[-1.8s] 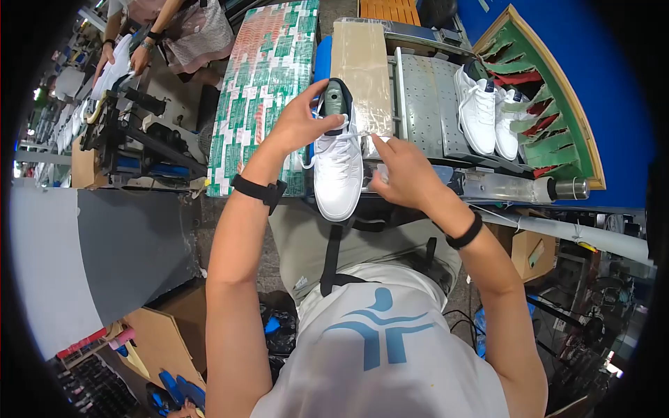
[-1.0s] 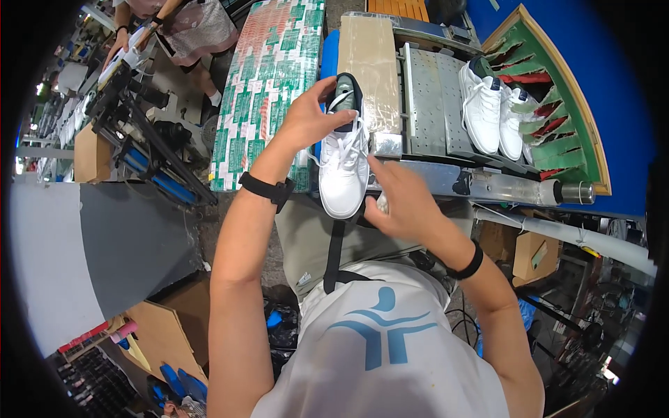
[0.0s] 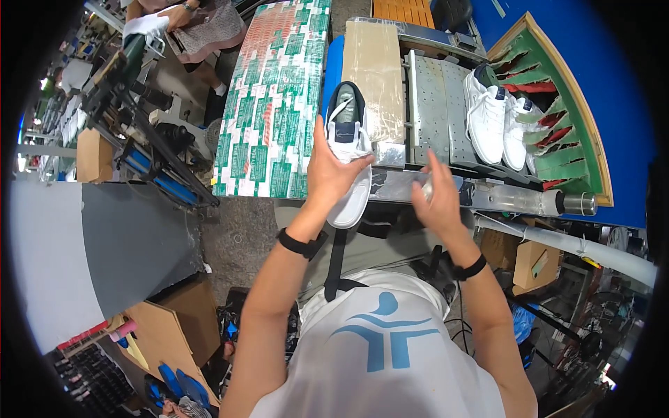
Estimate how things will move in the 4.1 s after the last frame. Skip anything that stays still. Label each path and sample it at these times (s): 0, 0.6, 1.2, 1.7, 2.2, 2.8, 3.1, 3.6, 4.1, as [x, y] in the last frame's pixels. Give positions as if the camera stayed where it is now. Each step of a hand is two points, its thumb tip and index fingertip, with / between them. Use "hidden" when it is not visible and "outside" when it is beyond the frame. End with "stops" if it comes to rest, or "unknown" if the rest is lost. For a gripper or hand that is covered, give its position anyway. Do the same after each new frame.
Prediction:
white sneaker: [349, 152] [296, 77] [326, 67] [326, 67] [326, 67] [326, 67] [326, 67] hidden hidden
white sneaker: [485, 117] [485, 117] [479, 118] [467, 94] [306, 146] [357, 162] [342, 163] [338, 167] [346, 169]
small white-handled lace hook: [426, 189] [440, 193] [419, 191] [426, 192] [431, 188] [384, 144] [376, 131] [461, 140] [373, 200]
left hand: [369, 158]/[320, 119] [285, 84]/[280, 59] [483, 118]/[449, 93] [447, 69]/[452, 75] [297, 139]/[286, 123] [368, 168]/[341, 132] [351, 163]/[329, 138] [358, 161]/[325, 136] [344, 165]/[331, 164]
right hand: [415, 187]/[431, 152] [434, 189]/[451, 158] [417, 188]/[423, 176] [423, 190]/[430, 185] [428, 182]/[433, 175] [377, 154]/[379, 137] [363, 140]/[366, 134] [453, 121]/[444, 130] [364, 197]/[361, 149]

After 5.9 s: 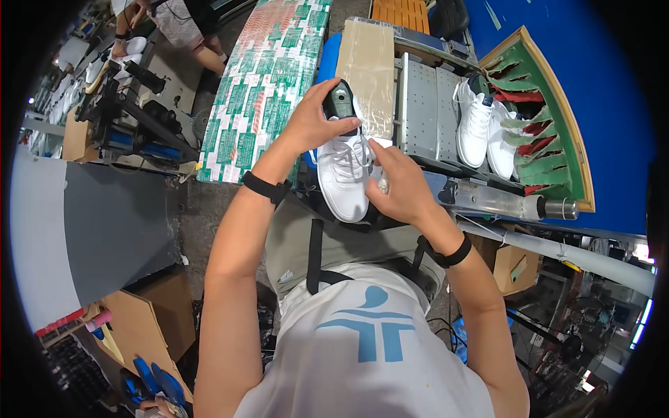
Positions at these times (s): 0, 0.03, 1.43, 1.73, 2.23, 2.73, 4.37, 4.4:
white sneaker: [342, 157] [342, 157] [320, 151] [287, 145] [272, 54] [249, 50] stops
white sneaker: [474, 123] [474, 123] [474, 123] [474, 123] [474, 123] [469, 128] [331, 152] [329, 152]
small white-handled lace hook: [382, 182] [382, 181] [342, 186] [363, 190] [420, 199] [433, 235] [334, 191] [333, 192]
left hand: [357, 126]/[338, 82] [358, 125]/[338, 81] [324, 135]/[303, 115] [294, 130]/[286, 117] [286, 68]/[269, 44] [476, 125]/[465, 113] [314, 159]/[310, 150] [314, 144]/[306, 127]
right hand: [372, 182]/[374, 144] [373, 181]/[375, 143] [335, 189]/[342, 152] [355, 189]/[355, 163] [416, 193]/[420, 178] [426, 233]/[434, 221] [332, 186]/[332, 140] [331, 186]/[331, 141]

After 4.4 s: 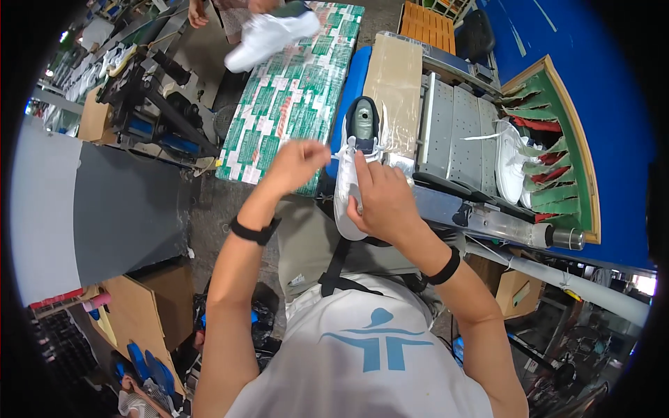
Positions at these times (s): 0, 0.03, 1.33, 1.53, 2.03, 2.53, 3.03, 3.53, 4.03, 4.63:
white sneaker: [358, 165] [356, 166] [357, 175] [359, 172] [359, 174] [359, 163] [360, 169] [311, 141] [306, 85] [306, 85]
small white-handled lace hook: [355, 204] [355, 205] [401, 241] [387, 209] [392, 236] [351, 208] [418, 207] [431, 204] [433, 205] [436, 210]
left hand: [338, 170]/[333, 160] [339, 155]/[333, 137] [375, 145]/[362, 95] [378, 143]/[364, 95] [376, 145]/[361, 96] [377, 146]/[361, 96] [378, 177]/[334, 131] [312, 133]/[301, 115] [281, 148]/[256, 127] [291, 153]/[292, 152]
right hand: [354, 199]/[359, 154] [352, 199]/[358, 154] [387, 240]/[395, 198] [377, 209]/[387, 169] [383, 234]/[390, 190] [346, 209]/[354, 167] [408, 205]/[426, 173] [428, 199]/[445, 173] [429, 200]/[446, 173] [432, 206]/[449, 177]

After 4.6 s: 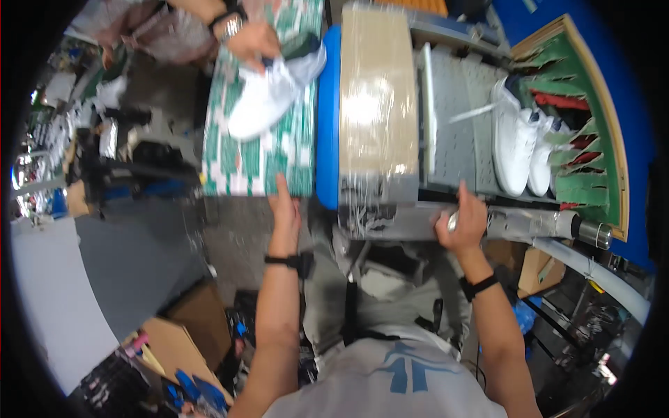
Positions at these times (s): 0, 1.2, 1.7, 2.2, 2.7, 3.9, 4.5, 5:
table wrapped in green and white tape: [263, 99] [257, 179] [267, 216] [272, 234] [298, 260] [369, 242] [421, 216] [432, 220]
small white-handled lace hook: [452, 222] [446, 199] [446, 203] [428, 129] [475, 297] hidden hidden hidden
left hand: [278, 172]/[281, 167] [289, 289]/[291, 278] [306, 325]/[308, 312] [311, 336]/[314, 324] [361, 326]/[366, 314] [405, 308]/[405, 305] [503, 254]/[499, 257] [369, 277]/[360, 272]
right hand: [447, 214]/[465, 181] [443, 198]/[456, 173] [445, 198]/[450, 180] [423, 127]/[422, 109] [470, 296]/[471, 283] [471, 271]/[462, 268] [524, 254]/[524, 242] [520, 255]/[532, 242]

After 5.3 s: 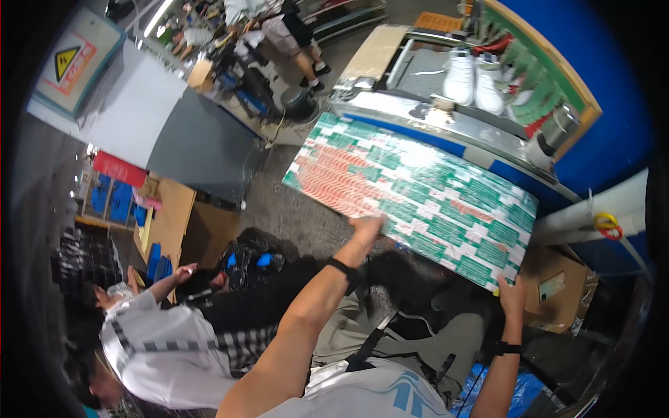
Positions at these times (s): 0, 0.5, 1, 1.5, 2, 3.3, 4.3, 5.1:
white sneaker: [459, 76] [459, 76] [459, 76] [459, 76] [450, 89] [340, 224] [350, 229] [356, 228]
table wrapped in green and white tape: [413, 195] [399, 193] [409, 199] [414, 252] stops
small white-handled lace hook: hidden hidden hidden [450, 208] [440, 219] hidden [347, 258] [366, 282]
left hand: [379, 215]/[369, 214] [340, 206]/[342, 204] [352, 228]/[353, 236] [429, 86]/[415, 75] [455, 78]/[448, 78] [363, 161]/[373, 159] [364, 227]/[389, 181] [363, 223]/[389, 178]
right hand: [499, 275]/[509, 273] [507, 280]/[511, 275] [478, 276]/[488, 282] [449, 201]/[465, 192] [443, 216]/[454, 207] [329, 263]/[357, 237] [333, 252]/[362, 234] [360, 281]/[384, 256]

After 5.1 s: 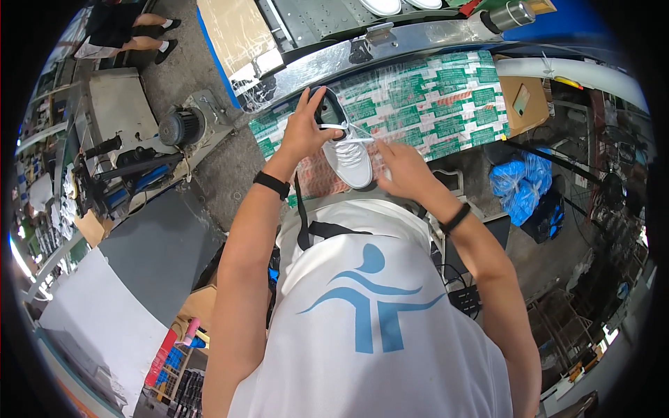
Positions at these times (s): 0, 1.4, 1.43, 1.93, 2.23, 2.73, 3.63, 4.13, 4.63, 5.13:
white sneaker: [344, 143] [344, 143] [344, 142] [329, 142] [294, 160] [224, 20] [219, 26] stops
white sneaker: [382, 6] [382, 6] [382, 6] [382, 6] [382, 6] [382, 6] [389, 13] [351, 125] [340, 142] [349, 127]
small white-handled lace hook: [387, 173] [369, 190] [371, 188] hidden hidden hidden [420, 165] [392, 163] [360, 179] [347, 163]
left hand: [340, 136]/[325, 86] [342, 134]/[324, 86] [342, 135]/[324, 87] [331, 146]/[294, 140] [289, 158]/[263, 160] [228, 18]/outside [319, 77]/[303, 63] [357, 148]/[314, 125] [319, 94]/[322, 90] [350, 124]/[327, 78]
right hand: [382, 177]/[380, 143] [365, 192]/[362, 155] [364, 192]/[362, 155] [344, 180]/[343, 152] [364, 159]/[356, 136] [408, 156]/[413, 140] [419, 146]/[413, 154] [385, 174]/[385, 150] [354, 180]/[351, 140] [334, 180]/[334, 161]

